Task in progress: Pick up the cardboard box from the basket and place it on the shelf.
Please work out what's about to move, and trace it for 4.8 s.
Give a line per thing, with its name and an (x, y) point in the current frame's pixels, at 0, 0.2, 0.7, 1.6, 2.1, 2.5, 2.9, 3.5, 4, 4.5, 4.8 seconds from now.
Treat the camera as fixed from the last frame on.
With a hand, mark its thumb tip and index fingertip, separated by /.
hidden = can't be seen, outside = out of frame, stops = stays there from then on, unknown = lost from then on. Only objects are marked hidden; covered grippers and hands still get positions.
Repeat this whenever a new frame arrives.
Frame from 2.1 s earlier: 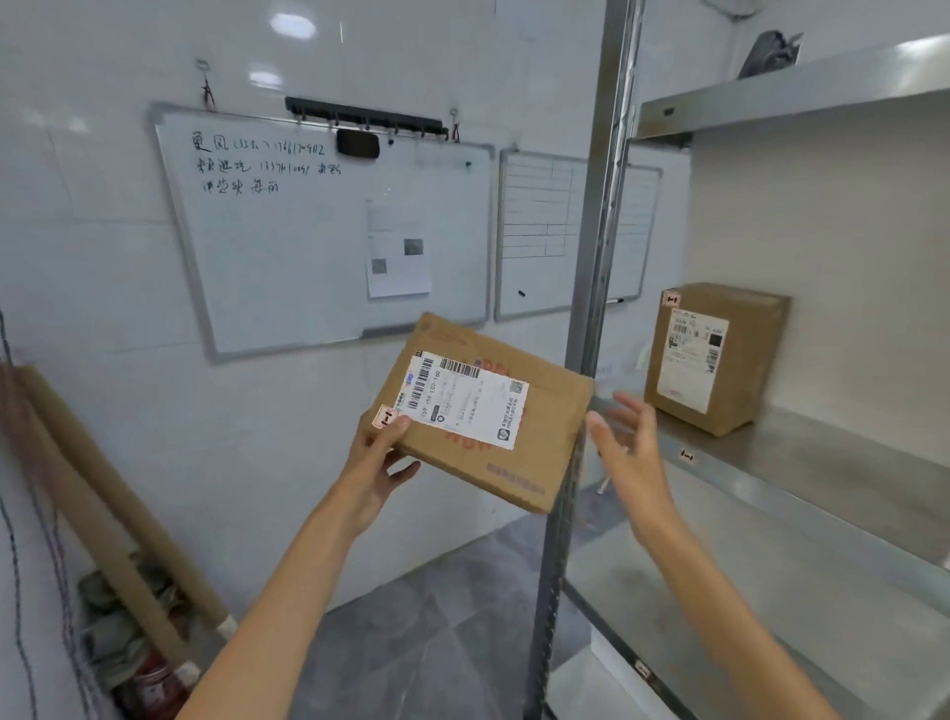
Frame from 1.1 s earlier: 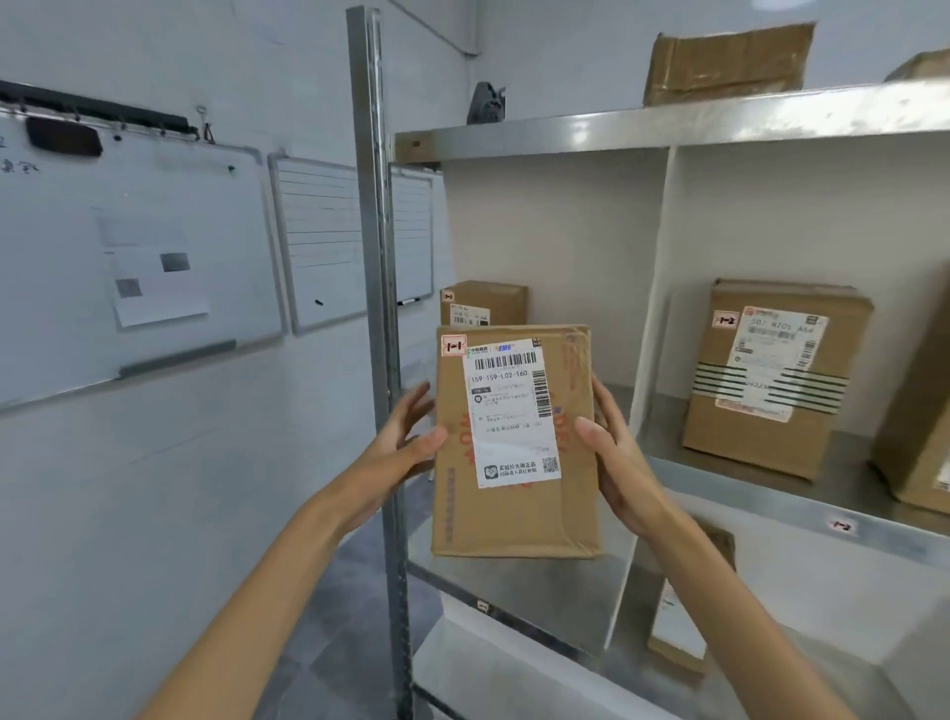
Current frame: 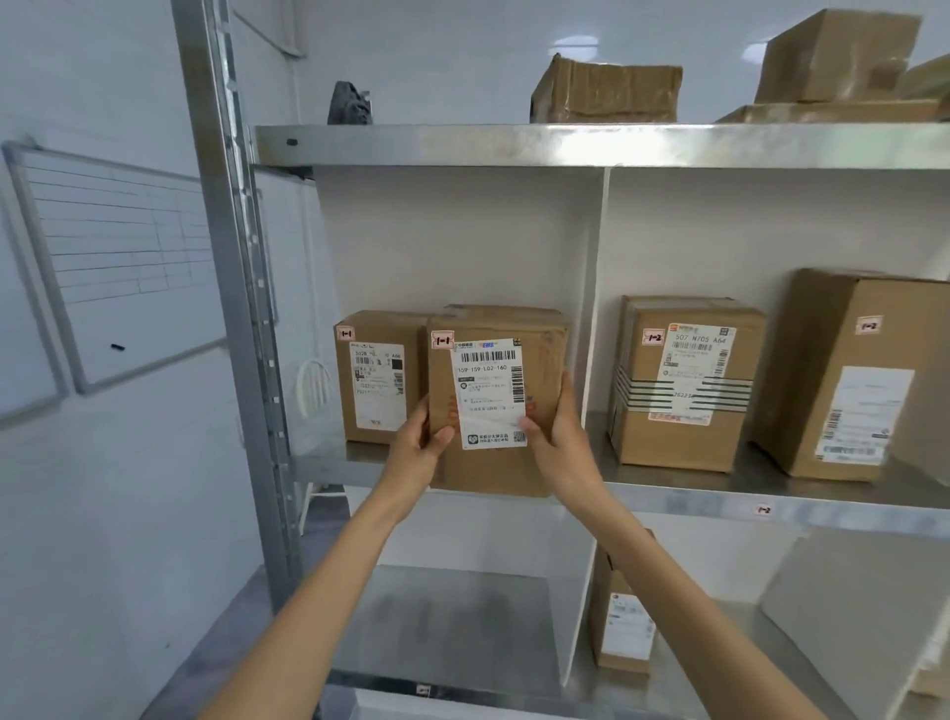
cardboard box with red print, sticker 1-1: (496, 401) (501, 397) (511, 380) (511, 375) (497, 376) stops
left hand: (453, 427)/(446, 394) (458, 418)/(451, 385) (470, 398)/(462, 369) (469, 425)/(436, 401) (412, 430)/(421, 420) outside unknown
right hand: (521, 419)/(556, 362) (529, 417)/(557, 360) (537, 401)/(560, 356) (512, 456)/(547, 406) (478, 447)/(474, 408) outside unknown

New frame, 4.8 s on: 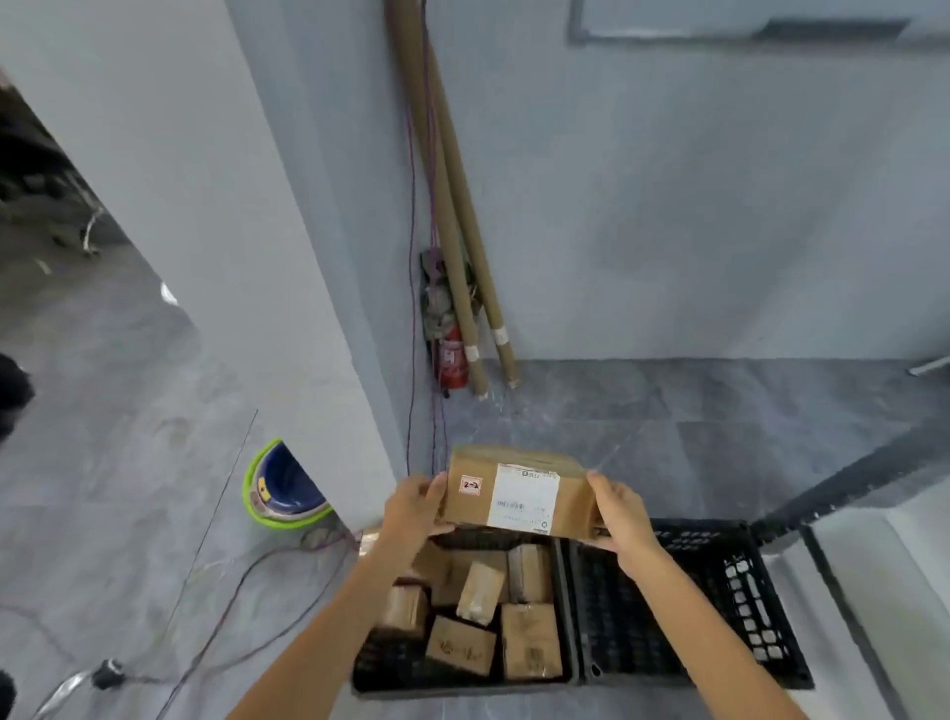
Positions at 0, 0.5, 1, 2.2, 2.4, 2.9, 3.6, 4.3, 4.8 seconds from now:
flat oblong cardboard box, sticker 2-2: (520, 494) outside outside hidden hidden hidden hidden hidden hidden
left hand: (443, 474)/(446, 490) (907, 139)/(928, 174) outside unknown
right hand: (586, 472)/(587, 488) outside unknown

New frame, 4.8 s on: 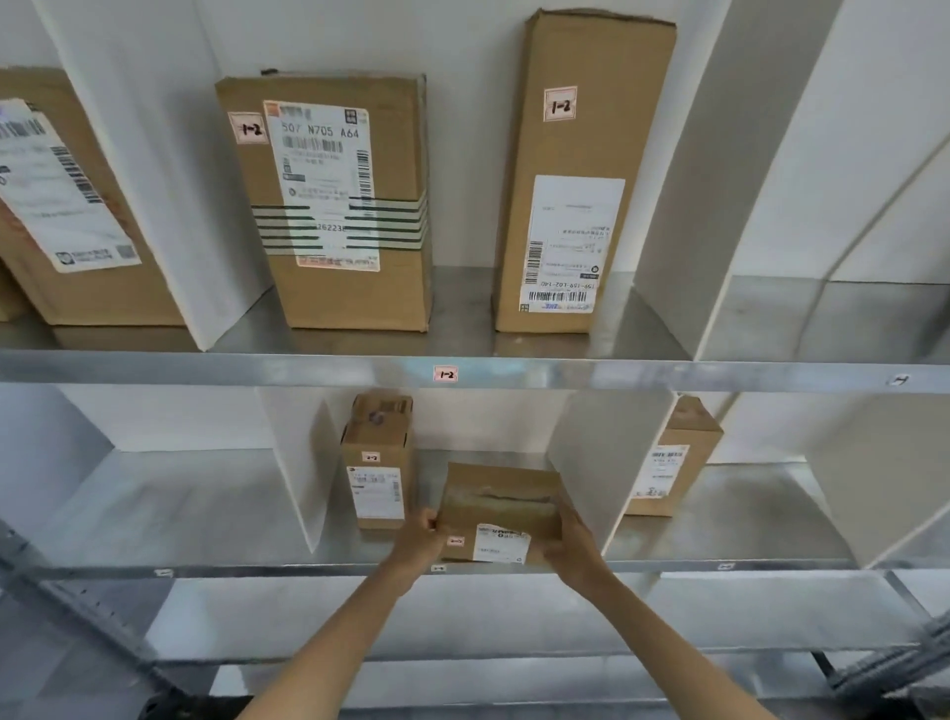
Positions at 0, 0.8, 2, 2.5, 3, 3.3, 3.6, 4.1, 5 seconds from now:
flat oblong cardboard box, sticker 2-2: (500, 515) (500, 473) (502, 492) stops
left hand: (449, 524)/(449, 523) (451, 499)/(452, 497) (333, 544)/(350, 531) outside unknown
right hand: (549, 549)/(558, 485) (539, 497)/(541, 451) (395, 541)/(378, 518) outside unknown

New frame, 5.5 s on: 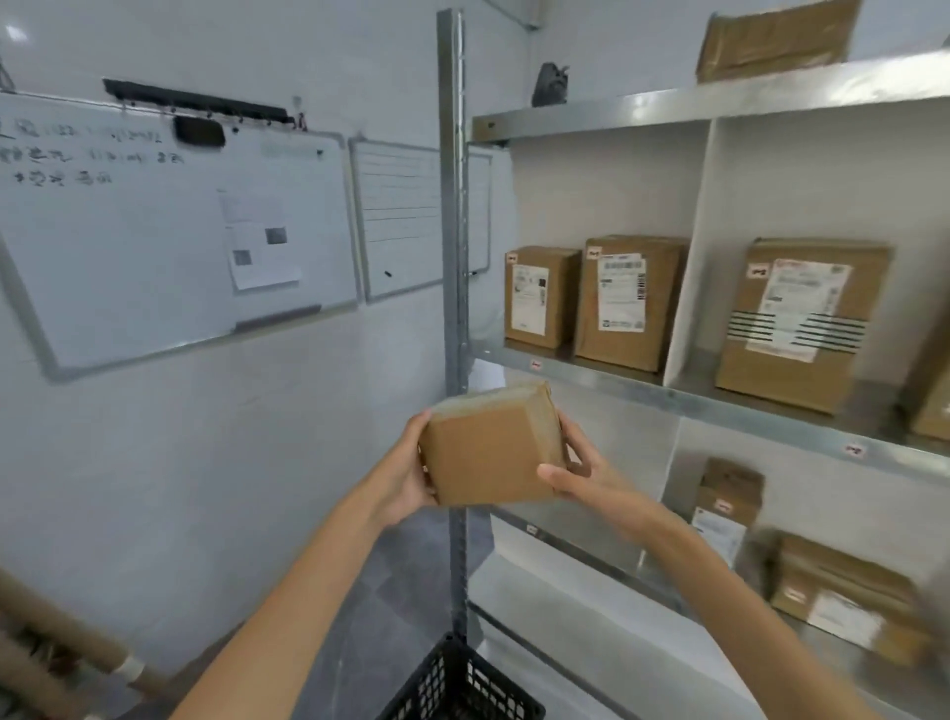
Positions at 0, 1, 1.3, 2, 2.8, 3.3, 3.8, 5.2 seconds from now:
small taped cardboard box, sticker 2-4: (493, 445) (654, 433) (644, 432) (667, 435) (667, 457) (729, 489) outside hidden
left hand: (429, 406)/(456, 419) (601, 415)/(599, 398) (596, 443)/(595, 390) (630, 458)/(621, 374) (651, 454)/(662, 442) (701, 475)/(715, 467) outside unknown
right hand: (532, 466)/(547, 401) (700, 455)/(716, 414) (689, 443)/(702, 418) (700, 443)/(727, 423) (691, 490)/(704, 474) (735, 533)/(770, 533) outside unknown

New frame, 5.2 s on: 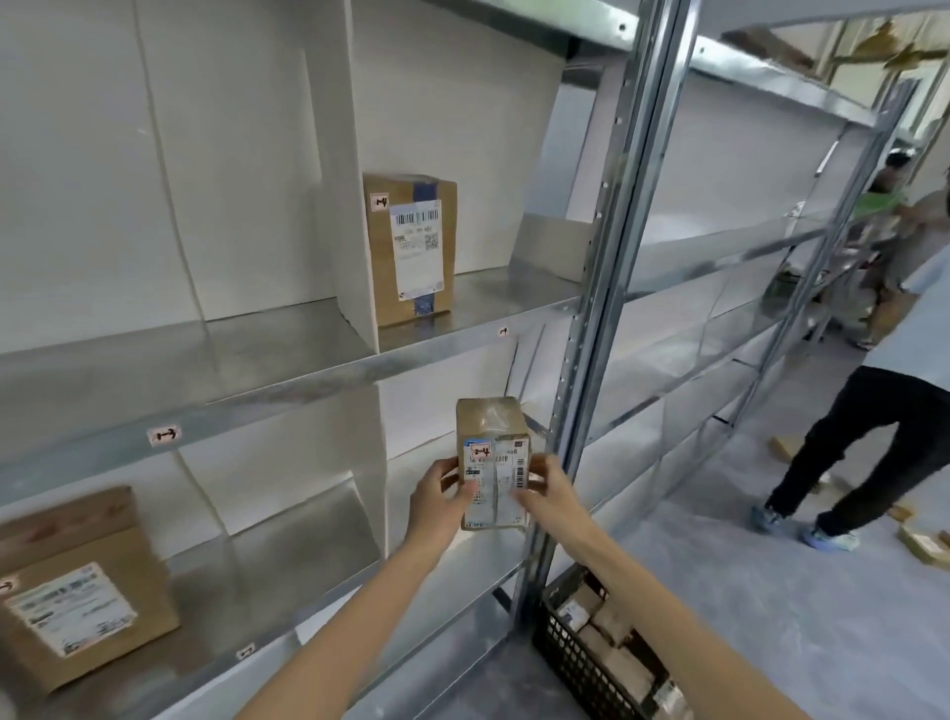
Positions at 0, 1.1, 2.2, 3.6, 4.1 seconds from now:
small taped cardboard box, sticker 2-4: (493, 463) (433, 469) (477, 433) hidden hidden
left hand: (473, 477)/(463, 457) (438, 492)/(427, 483) (435, 436)/(439, 425) unknown
right hand: (509, 487)/(518, 461) (455, 481)/(450, 457) (476, 403)/(456, 398) unknown

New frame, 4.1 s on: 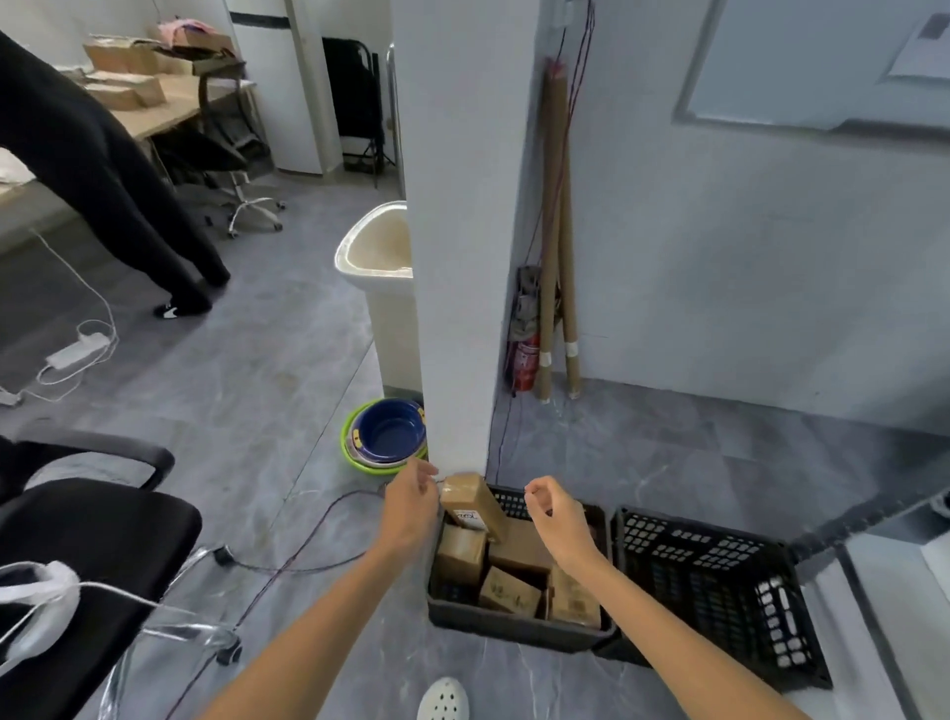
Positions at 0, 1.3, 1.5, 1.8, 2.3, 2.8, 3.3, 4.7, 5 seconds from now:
tall cardboard box marked 7022: (473, 505) (496, 465) (529, 425) (613, 325) (933, 243) outside outside hidden hidden
left hand: (430, 480)/(438, 472) (456, 479)/(455, 473) (490, 437)/(499, 423) (559, 342)/(549, 349) (805, 273)/(774, 243) outside outside unknown
right hand: (528, 494)/(524, 491) (506, 459)/(525, 437) (552, 411)/(571, 393) (663, 316)/(682, 304) outside outside outside unknown

